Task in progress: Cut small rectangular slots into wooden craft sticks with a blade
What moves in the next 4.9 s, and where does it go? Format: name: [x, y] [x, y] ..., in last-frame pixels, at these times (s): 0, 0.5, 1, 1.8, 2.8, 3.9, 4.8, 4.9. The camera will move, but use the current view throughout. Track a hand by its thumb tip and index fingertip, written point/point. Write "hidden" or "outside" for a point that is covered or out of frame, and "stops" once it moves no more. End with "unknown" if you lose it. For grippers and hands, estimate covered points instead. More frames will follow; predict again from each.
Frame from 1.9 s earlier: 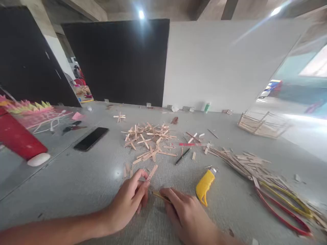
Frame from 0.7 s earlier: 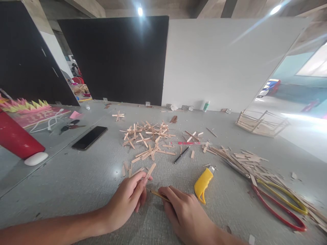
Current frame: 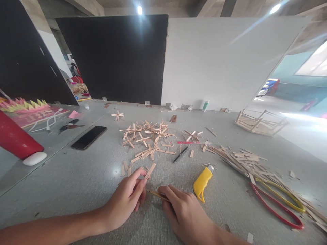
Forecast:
slim yellow craft knife: [159, 196] [160, 196] [159, 194] [159, 192] [158, 192] [168, 192] [163, 188] [163, 188]
right hand: [170, 202]/[162, 202] [170, 202]/[162, 202] [170, 199]/[162, 202] [171, 200]/[162, 201] [170, 201]/[162, 202] [174, 198]/[165, 189] [172, 195]/[163, 189] [171, 195]/[162, 189]

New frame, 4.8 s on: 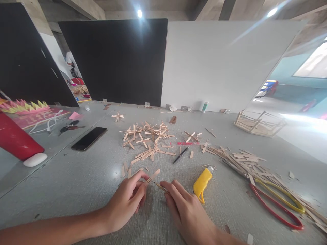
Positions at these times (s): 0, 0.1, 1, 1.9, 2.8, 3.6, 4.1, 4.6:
slotted wooden craft stick: [150, 179] [151, 180] [147, 176] [149, 176] [150, 174] [145, 171] [144, 168] [149, 176]
slim yellow craft knife: [163, 189] [163, 188] [161, 187] [156, 185] [156, 182] [151, 177] [150, 177] [155, 189]
left hand: [152, 183]/[153, 190] [153, 184]/[153, 191] [150, 182]/[151, 188] [153, 184]/[155, 184] [154, 182]/[150, 196] [151, 180]/[149, 193] [148, 182]/[148, 194] [150, 186]/[144, 208]
right hand: [172, 196]/[163, 189] [171, 196]/[162, 189] [172, 195]/[163, 188] [177, 200]/[163, 184] [169, 197]/[163, 183] [171, 192]/[158, 177] [173, 194]/[158, 177] [176, 208]/[160, 185]

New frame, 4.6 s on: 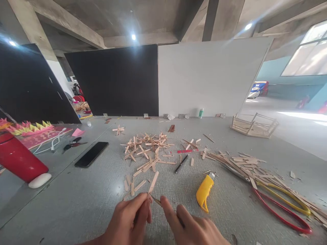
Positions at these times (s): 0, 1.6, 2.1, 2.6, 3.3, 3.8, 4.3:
slotted wooden craft stick: [151, 189] [146, 193] [145, 194] [145, 191] [148, 191] [162, 225] [161, 225]
slim yellow craft knife: [158, 202] hidden hidden [165, 191] [182, 172] [197, 167] [195, 168]
large yellow utility knife: [205, 191] [205, 191] [205, 191] [205, 191] [205, 191] [205, 191] [221, 180]
left hand: [152, 199]/[149, 223] [144, 210]/[153, 223] [142, 210]/[154, 215] [142, 206]/[154, 214] [147, 203]/[149, 203] [159, 235]/[160, 234] [162, 232]/[172, 210]

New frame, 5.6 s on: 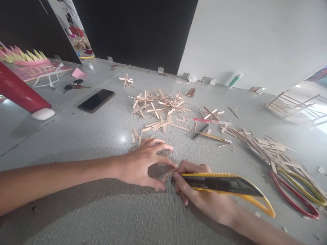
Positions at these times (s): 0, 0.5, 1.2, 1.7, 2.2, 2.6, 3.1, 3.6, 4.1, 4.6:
slotted wooden craft stick: [167, 176] [165, 181] [164, 182] [166, 183] stops
large yellow utility knife: [225, 185] [221, 196] [219, 203] [218, 216] [222, 215] [223, 209] [222, 207] [223, 209] [225, 211] [220, 210]
left hand: [168, 194]/[179, 173] [170, 199]/[183, 180] [171, 196]/[178, 180] [173, 194]/[174, 189] [173, 195]/[177, 189] [175, 199]/[182, 181] [174, 197]/[179, 186] [174, 199]/[176, 189] [175, 200]/[177, 186] [177, 200]/[177, 188]
right hand: [176, 178]/[181, 188] [174, 179]/[181, 189] [173, 181]/[180, 191] [173, 182]/[183, 196] [174, 184]/[183, 198] [175, 180]/[182, 195] [174, 181]/[182, 194] unknown

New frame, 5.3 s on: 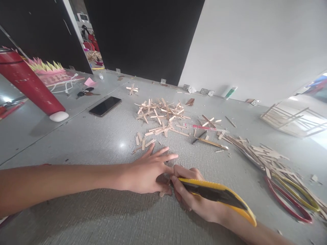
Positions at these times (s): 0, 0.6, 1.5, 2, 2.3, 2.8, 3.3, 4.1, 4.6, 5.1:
large yellow utility knife: [215, 194] [214, 194] [213, 189] [209, 192] [212, 190] [216, 188] [217, 193] [211, 199] [214, 192] [213, 191]
right hand: [176, 179]/[184, 195] [175, 179]/[182, 193] [175, 178]/[182, 193] [179, 178]/[172, 184] unknown

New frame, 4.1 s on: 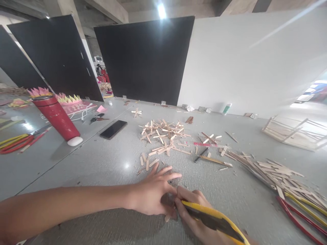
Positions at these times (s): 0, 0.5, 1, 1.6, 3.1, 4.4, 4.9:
slotted wooden craft stick: [172, 211] [172, 210] [172, 212] [172, 211] [170, 174] [169, 170] [170, 169]
slim yellow craft knife: [216, 161] [216, 161] [216, 161] [216, 161] [216, 161] [178, 180] [177, 179]
large yellow utility knife: [215, 220] [217, 211] [218, 212] [218, 219] hidden [230, 175] [230, 175]
left hand: [181, 224]/[185, 210] [182, 225]/[187, 208] [181, 222]/[187, 211] [180, 221]/[181, 212] [174, 182]/[176, 180] [172, 179]/[171, 193] [172, 177]/[174, 190]

